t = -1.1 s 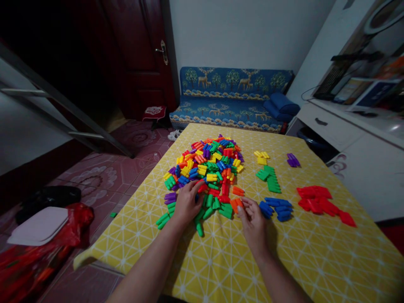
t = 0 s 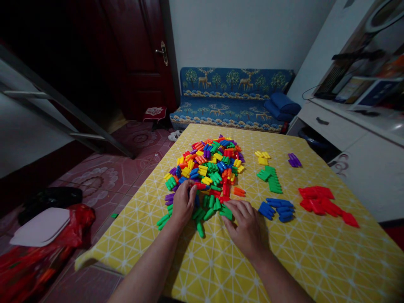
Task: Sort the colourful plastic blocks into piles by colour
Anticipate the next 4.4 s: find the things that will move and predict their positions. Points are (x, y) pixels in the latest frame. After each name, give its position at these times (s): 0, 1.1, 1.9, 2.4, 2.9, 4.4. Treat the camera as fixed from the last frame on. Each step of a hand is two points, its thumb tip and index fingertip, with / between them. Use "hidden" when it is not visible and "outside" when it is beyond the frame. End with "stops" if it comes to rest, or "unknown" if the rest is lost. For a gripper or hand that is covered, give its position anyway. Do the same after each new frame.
green block: (226, 213) (263, 186) stops
green block: (170, 183) (170, 183) (170, 183) (170, 183) (182, 184) (272, 177)
left hand: (195, 186)/(196, 187) (199, 188)/(201, 188) (200, 190)/(202, 191) (176, 184)/(169, 170) (188, 187)/(189, 179) (210, 199)/(214, 192)
right hand: (225, 214)/(224, 203) (269, 183)/(267, 180) (199, 228)/(199, 204) (206, 215)/(202, 204) (206, 215)/(203, 202) (274, 180)/(274, 175)

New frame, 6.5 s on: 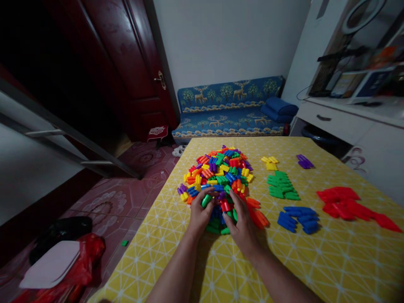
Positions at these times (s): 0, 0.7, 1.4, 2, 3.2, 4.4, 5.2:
purple block: (218, 195) (224, 201) (226, 202) (231, 205) (300, 162) stops
green block: (206, 200) (210, 205) (213, 207) hidden hidden hidden hidden
left hand: (215, 199)/(215, 190) (221, 204)/(223, 198) (225, 205)/(223, 194) (226, 206)/(227, 204) (222, 202)/(225, 205) (199, 193)/(197, 188) (223, 206)/(225, 210)
right hand: (227, 212)/(231, 191) (231, 207)/(226, 201) (232, 205)/(230, 205) (229, 211)/(230, 197) (288, 171)/(290, 169) (222, 225)/(225, 202) (236, 213)/(237, 202)

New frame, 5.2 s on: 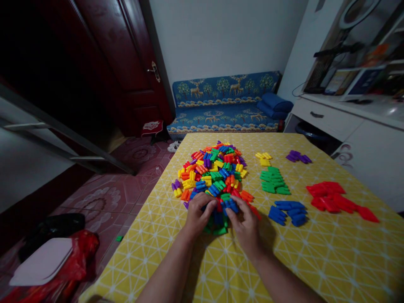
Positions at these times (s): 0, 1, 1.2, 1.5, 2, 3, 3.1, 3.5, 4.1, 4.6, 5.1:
blue block: (231, 205) (229, 202) (228, 204) (229, 202) (230, 200) hidden hidden hidden hidden (229, 216) (233, 215)
red block: (218, 205) (218, 205) (218, 205) (218, 205) (218, 205) (214, 203) (214, 203) (215, 203) (214, 203) (221, 212) (216, 201)
left hand: (216, 202)/(218, 205) (211, 197)/(207, 187) (213, 199)/(206, 185) (210, 196)/(204, 180) (228, 220)/(227, 204) (211, 213)/(219, 200) (211, 217)/(221, 201) (207, 220)/(222, 205) (207, 208)/(215, 208) (221, 210)/(225, 208) (218, 203)/(214, 198)
right hand: (228, 208)/(230, 198) (228, 209)/(228, 196) (227, 209)/(226, 199) (231, 207)/(230, 200) (234, 205)/(234, 200) (223, 224)/(214, 206) (223, 223)/(214, 207) (223, 222)/(217, 207) (221, 221)/(218, 207) (223, 216)/(220, 208) (226, 212)/(223, 207)

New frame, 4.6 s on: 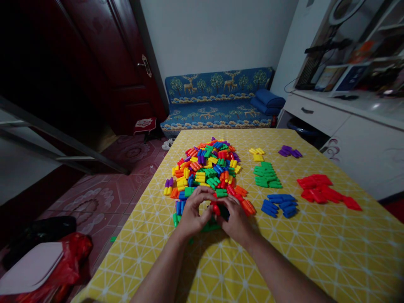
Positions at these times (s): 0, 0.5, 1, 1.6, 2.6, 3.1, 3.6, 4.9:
blue block: (223, 211) (227, 210) (216, 201) (232, 205) (268, 200) (274, 201) (281, 204) (281, 204)
red block: (215, 208) (210, 197) (203, 188) (203, 188) (203, 188) (203, 188) (208, 196) (214, 197)
red block: hidden hidden hidden hidden (237, 200) (237, 200) (237, 202) (327, 194)
left hand: (215, 206)/(219, 204) (212, 199)/(208, 194) (198, 189)/(196, 181) (230, 232)/(227, 207) (221, 216)/(224, 208) (218, 208)/(220, 200) (205, 198)/(209, 191) (211, 199)/(215, 193)
right hand: (218, 212)/(215, 204) (221, 208)/(217, 202) (225, 201)/(227, 187) (233, 208)/(227, 200) (260, 199)/(262, 195) (255, 198)/(256, 199) (240, 206)/(237, 196) (320, 193)/(332, 195)

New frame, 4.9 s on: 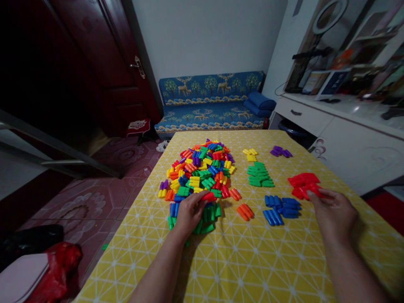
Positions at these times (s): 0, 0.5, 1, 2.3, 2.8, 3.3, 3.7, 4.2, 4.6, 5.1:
red block: (208, 198) (208, 198) (211, 200) hidden (317, 206) stops
red block: (314, 191) (321, 200) stops
yellow block: (162, 194) (162, 194) (162, 194) (162, 194) (164, 194) (165, 194) (168, 188) (209, 203) (197, 194) (215, 212)
purple block: (164, 185) (164, 185) (164, 185) (164, 185) (166, 186) (167, 187) (176, 184) (221, 206) (216, 214) (218, 219)
left hand: (206, 200)/(210, 194) (206, 201)/(210, 194) (208, 203)/(211, 196) (208, 204)/(211, 203) (172, 189)/(172, 183) (174, 188)/(167, 183) (176, 187)/(173, 182) (211, 205)/(212, 199) (199, 193)/(199, 188) (220, 215)/(214, 202)
right hand: (308, 190)/(319, 192) (328, 206)/(332, 207) unknown

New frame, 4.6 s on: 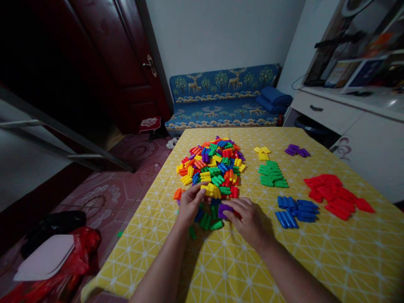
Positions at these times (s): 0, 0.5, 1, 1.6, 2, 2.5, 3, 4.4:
yellow block: (206, 190) (225, 209) (262, 174) (264, 151) (267, 146) stops
purple block: (225, 211) (227, 216) (229, 221) stops
orange block: (178, 194) (178, 194) (178, 194) (178, 194) (178, 194) (178, 194) (181, 194) (223, 200)
left hand: (208, 189)/(209, 184) (229, 212)/(224, 200) (222, 202)/(225, 198) (220, 200)/(224, 198) (220, 200)/(223, 198) (205, 192)/(208, 190) (182, 196)/(182, 187) (223, 208)/(218, 191)
right hand: (226, 209)/(223, 204) (225, 213)/(221, 201) (259, 176)/(260, 169) (262, 156)/(264, 155) (264, 149)/(265, 146) (237, 194)/(234, 190) (236, 197)/(234, 195) (228, 207)/(220, 199)

